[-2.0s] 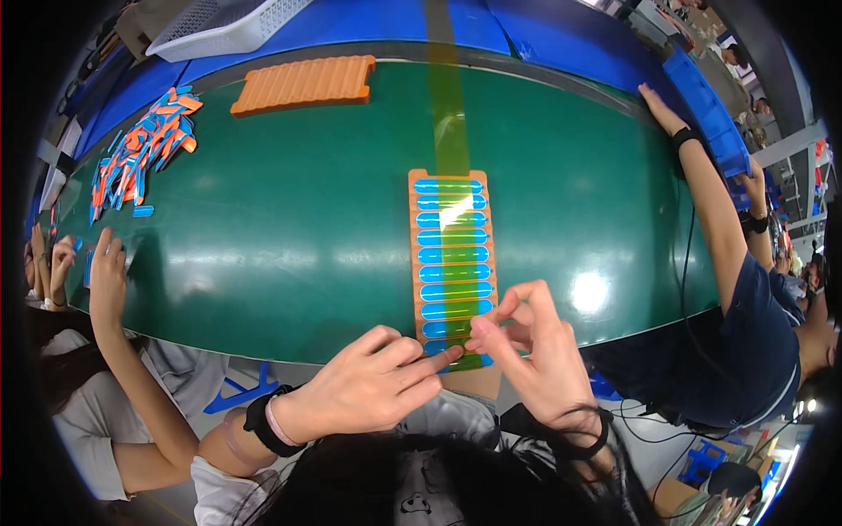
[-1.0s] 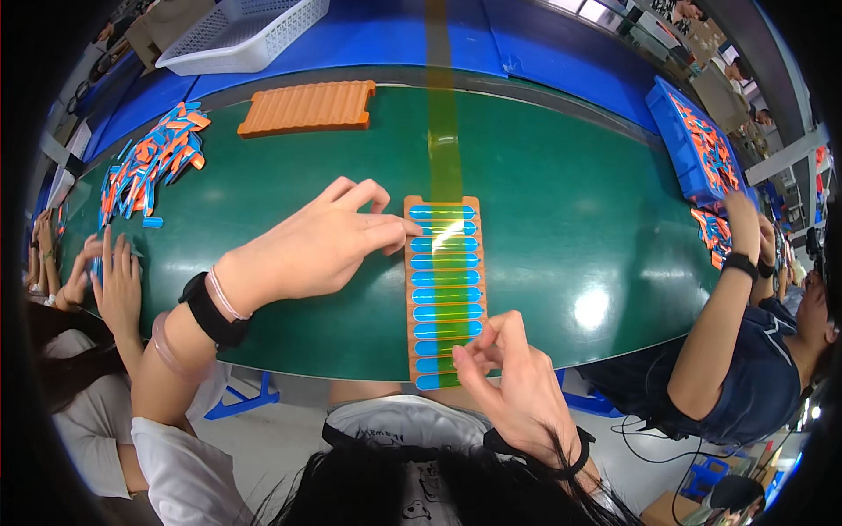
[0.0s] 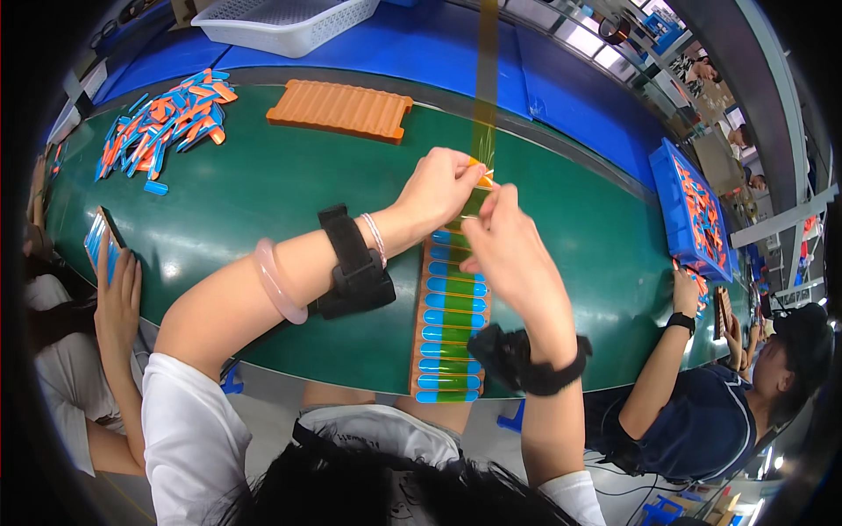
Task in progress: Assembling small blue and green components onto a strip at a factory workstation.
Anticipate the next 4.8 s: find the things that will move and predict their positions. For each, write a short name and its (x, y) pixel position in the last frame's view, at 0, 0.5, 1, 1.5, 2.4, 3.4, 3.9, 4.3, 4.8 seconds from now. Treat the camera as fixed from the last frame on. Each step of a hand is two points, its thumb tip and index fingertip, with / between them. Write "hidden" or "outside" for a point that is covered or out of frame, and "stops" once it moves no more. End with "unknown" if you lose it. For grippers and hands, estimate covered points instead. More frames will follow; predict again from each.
yellow tape strip with blue pieces: (458, 302) (454, 307) (417, 309) (413, 312) (441, 313) (450, 369) (436, 359) (442, 351) (441, 329)
orange grooved tray: (451, 313) (451, 313) (469, 312) (585, 198) (595, 203) stops
orange grooved tray: (104, 245) (104, 245) (104, 245) (104, 245) (298, 290) (446, 321) stops
left hand: (473, 169)/(472, 187) (490, 177)/(447, 171) (356, 284)/(379, 249) (237, 311)/(173, 299) (346, 360)/(259, 304) (408, 413)/(402, 354) (395, 412)/(396, 351) (392, 409)/(400, 408) (390, 418)/(403, 418)
right hand: (461, 218)/(481, 216) (538, 257)/(553, 239) (446, 325)/(464, 248) (604, 230)/(583, 191) (500, 231)/(482, 242) (455, 418)/(479, 404) (444, 409)/(473, 404) (445, 406)/(474, 403) (495, 390)/(520, 387)

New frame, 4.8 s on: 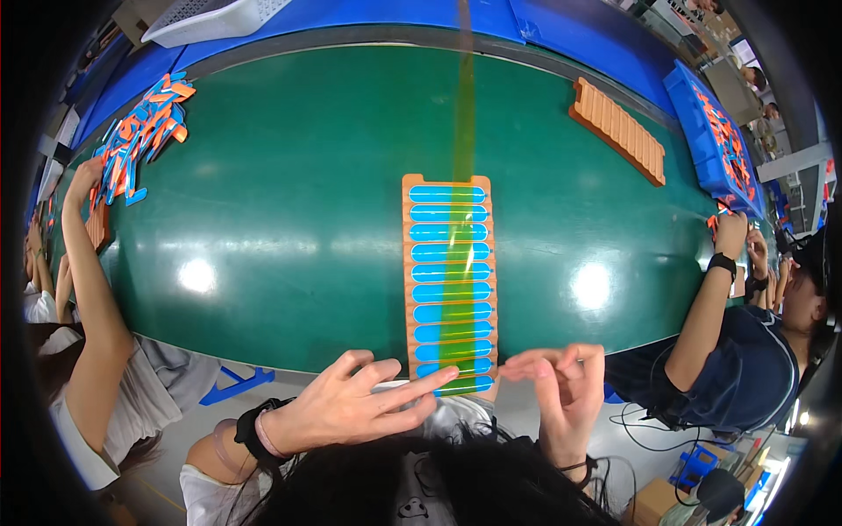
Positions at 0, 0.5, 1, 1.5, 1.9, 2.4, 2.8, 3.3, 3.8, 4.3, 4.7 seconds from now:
yellow tape strip with blue pieces: (458, 292) (467, 286) (452, 280) (457, 275) (486, 281) (502, 282) (430, 281) (368, 277) (371, 255) (410, 265) (423, 287)
orange grooved tray: (450, 283) (450, 283) (450, 283) (450, 283) (450, 283) (437, 267) (276, 85) (258, 75) stops
left hand: (407, 403)/(419, 403) (398, 402)/(427, 394) (467, 72)/(469, 92) (462, 112)/(461, 127) outside/(521, 27) (395, 322)/(478, 248) (302, 122)/(283, 63) (342, 101)/(352, 74) (331, 124)/(363, 125) (394, 183)/(433, 195) (397, 184)/(439, 201)
right hand: (523, 363)/(552, 357) (471, 360)/(510, 341) (455, 349)/(493, 332) (457, 138)/(481, 132) (518, 164)/(484, 177) (538, 198)/(510, 200) (445, 210)/(427, 203) (389, 209)/(370, 211) (433, 192)/(419, 188) (435, 189)/(425, 156) (439, 185)/(435, 145)

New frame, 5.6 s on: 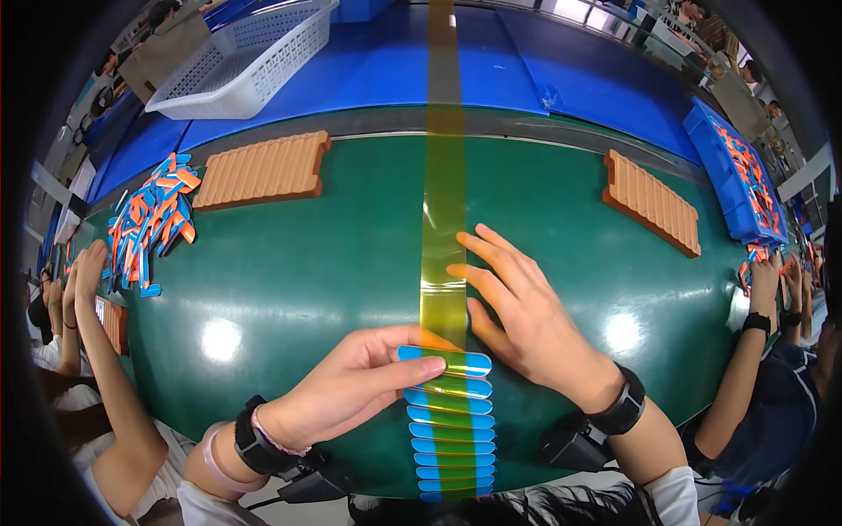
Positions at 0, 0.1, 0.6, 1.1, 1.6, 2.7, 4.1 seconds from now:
left hand: (434, 362)/(461, 347) (438, 367)/(457, 348) (420, 353)/(450, 338) (399, 307)/(447, 317) (393, 299)/(447, 317) (426, 342)/(459, 331) (439, 358)/(469, 341)
right hand: (480, 309)/(464, 274) (481, 308)/(465, 272) (483, 305)/(466, 272) (498, 294)/(485, 272) (503, 293)/(483, 271) (487, 286)/(469, 272) (477, 304)/(478, 284)

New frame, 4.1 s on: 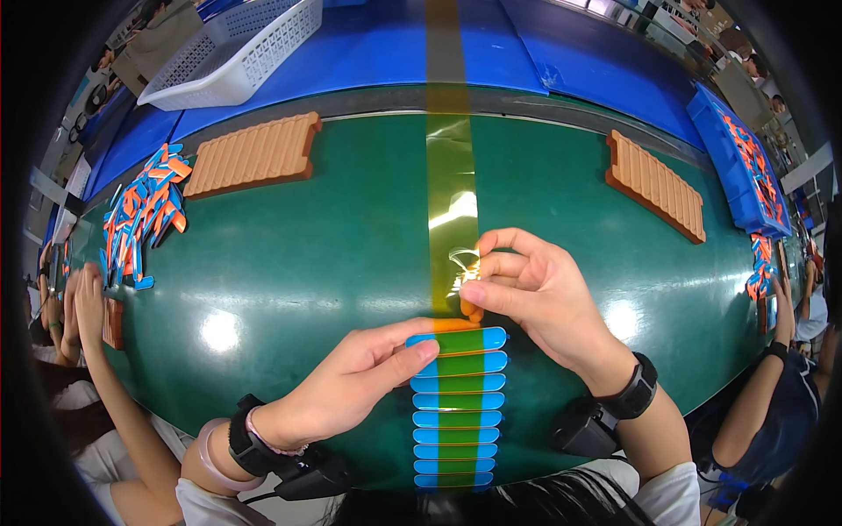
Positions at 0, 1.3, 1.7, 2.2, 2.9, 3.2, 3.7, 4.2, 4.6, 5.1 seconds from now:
right hand: (472, 288)/(473, 267) (474, 292)/(474, 258) (476, 293)/(481, 264) (476, 290)/(478, 258) (475, 291)/(480, 265) (476, 292)/(481, 253) (475, 293)/(477, 253) (474, 290)/(482, 263) (475, 283)/(491, 255) (560, 430)/(627, 374)

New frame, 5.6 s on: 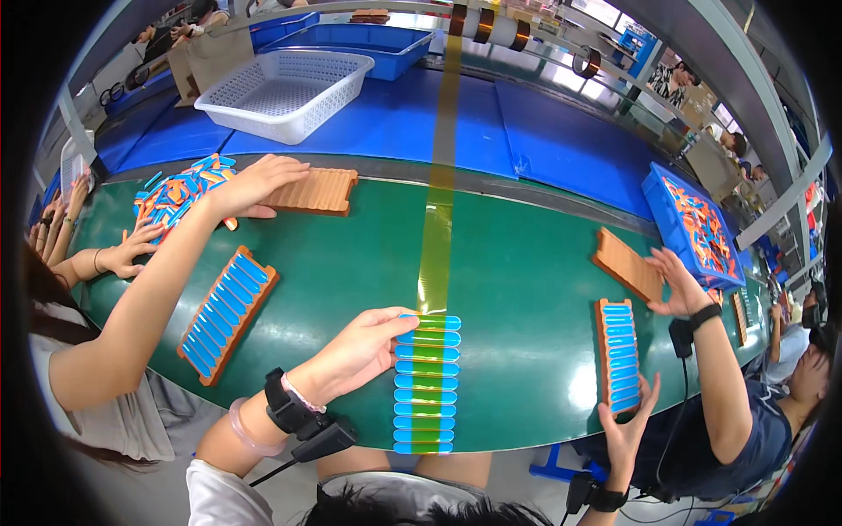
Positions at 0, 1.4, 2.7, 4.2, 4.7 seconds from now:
yellow tape strip with blue pieces: (428, 379) (459, 467) (449, 401) (462, 378) (459, 370)
orange grooved tray: (618, 358) (453, 381) (453, 381) (453, 381) (478, 398)
left hand: (414, 317)/(432, 322) (435, 479)/(431, 466) (416, 463)/(442, 447) (462, 254)/(453, 262) (401, 218)/(457, 228)
right hand: (598, 412)/(657, 375) (464, 477)/(464, 471) (465, 454)/(495, 451) (464, 264)/(483, 256) (475, 345)/(488, 298)

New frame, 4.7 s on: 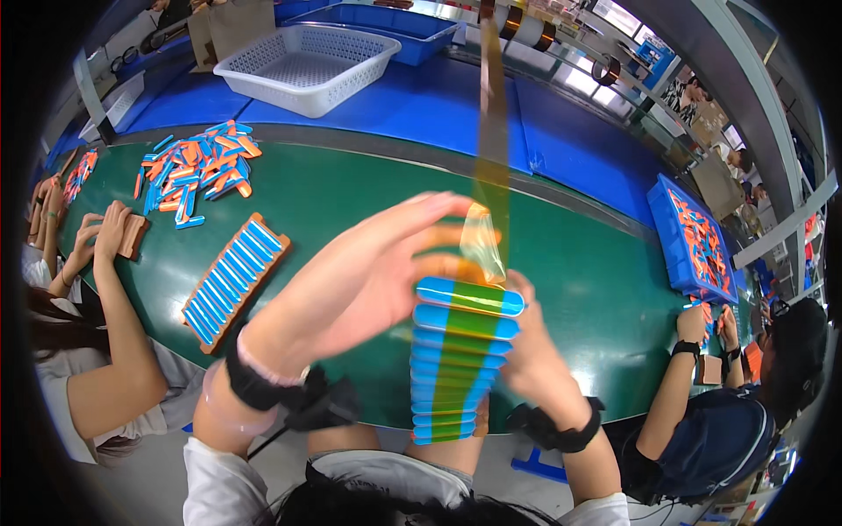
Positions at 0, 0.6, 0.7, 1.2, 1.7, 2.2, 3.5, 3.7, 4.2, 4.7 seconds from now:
yellow tape strip with blue pieces: (460, 355) (418, 361) (418, 361) (446, 359) (446, 454) (464, 413) (460, 362) (463, 368) (460, 368) (485, 357)
orange grooved tray: (482, 381) (605, 236) stops
orange grooved tray: (236, 281) (236, 281) (234, 283) (341, 299) (395, 314) (453, 368) (460, 365) stops
left hand: (433, 196)/(480, 213) (231, 348)/(172, 291) (226, 346)/(174, 285) (338, 365)/(286, 298) (362, 395)/(341, 336) (420, 456)/(413, 408) (430, 430)/(443, 418) (479, 219)/(447, 195) (488, 226)/(489, 237) (532, 155)/(542, 185)
right hand: (479, 330)/(495, 285) (589, 273)/(579, 237) (533, 276)/(539, 249) (484, 299)/(469, 300) (445, 466)/(445, 457) (472, 457)/(493, 436) (464, 422)/(491, 408) (462, 426)/(490, 408) (474, 311)/(499, 298) (505, 293)/(501, 289)

